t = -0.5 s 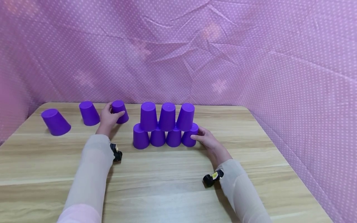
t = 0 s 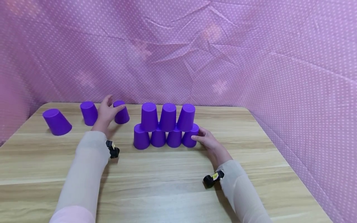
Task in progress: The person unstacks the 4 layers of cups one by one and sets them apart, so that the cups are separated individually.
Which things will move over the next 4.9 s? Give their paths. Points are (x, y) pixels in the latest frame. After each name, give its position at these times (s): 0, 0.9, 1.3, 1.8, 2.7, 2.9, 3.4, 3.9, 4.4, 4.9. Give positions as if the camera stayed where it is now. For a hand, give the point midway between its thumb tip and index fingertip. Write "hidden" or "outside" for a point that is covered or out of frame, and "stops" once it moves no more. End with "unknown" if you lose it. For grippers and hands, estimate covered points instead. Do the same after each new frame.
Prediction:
purple plastic cup: (150, 117) (150, 117) (150, 117) (150, 117) (149, 116) (149, 116) (149, 117) (139, 116) (117, 117) (83, 128)
left hand: (115, 100) (122, 88) (132, 94) (140, 103) (146, 111) (147, 113) (147, 114) (136, 113) (112, 113) (79, 124)

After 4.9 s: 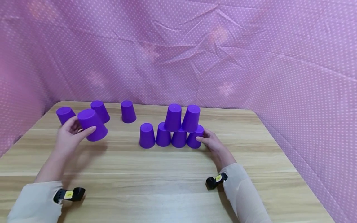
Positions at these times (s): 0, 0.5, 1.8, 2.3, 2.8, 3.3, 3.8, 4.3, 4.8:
purple plastic cup: (93, 125) (72, 131) (37, 135) (35, 129) (32, 129) (29, 132) stops
left hand: (89, 121) (67, 129) (32, 132) (31, 125) (27, 125) (24, 129) (23, 131) (23, 130) (11, 131)

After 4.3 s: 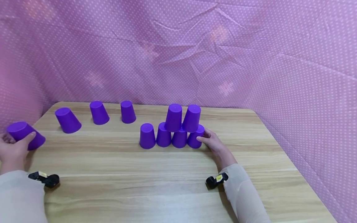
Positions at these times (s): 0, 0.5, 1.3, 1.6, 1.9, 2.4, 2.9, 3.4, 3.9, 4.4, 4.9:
left hand: (21, 132) (9, 133) (23, 137) (36, 135) (65, 131) (105, 122) (143, 114) (164, 111) (171, 111) stops

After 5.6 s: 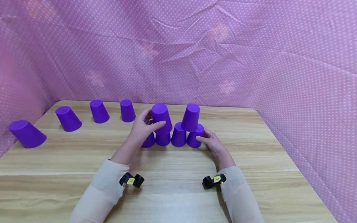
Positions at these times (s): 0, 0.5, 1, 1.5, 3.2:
purple plastic cup: (162, 119) (128, 124) (102, 132) (87, 136) (5, 159)
left hand: (157, 114) (124, 118) (98, 126) (82, 131) (4, 156)

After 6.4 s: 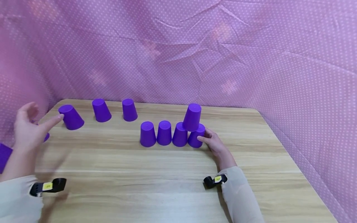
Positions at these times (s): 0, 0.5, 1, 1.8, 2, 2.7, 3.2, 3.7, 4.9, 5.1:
purple plastic cup: (192, 117) (192, 117) (192, 117) (192, 117) (192, 117) (193, 117) (192, 117) (191, 116) (150, 106) (140, 108)
left hand: (46, 110) (88, 104) (116, 103) (169, 109) (177, 110) (189, 112) (190, 113) (189, 112) (145, 103) (135, 105)

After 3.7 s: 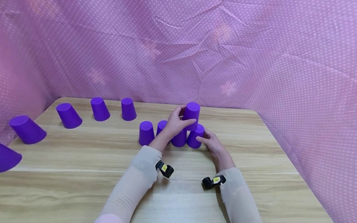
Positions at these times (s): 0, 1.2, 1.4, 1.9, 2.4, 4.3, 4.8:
purple plastic cup: (191, 116) (149, 106) (139, 108) (110, 115) (82, 118) (53, 136) hidden
left hand: (189, 113) (145, 103) (135, 106) (106, 112) (77, 115) (47, 132) unknown

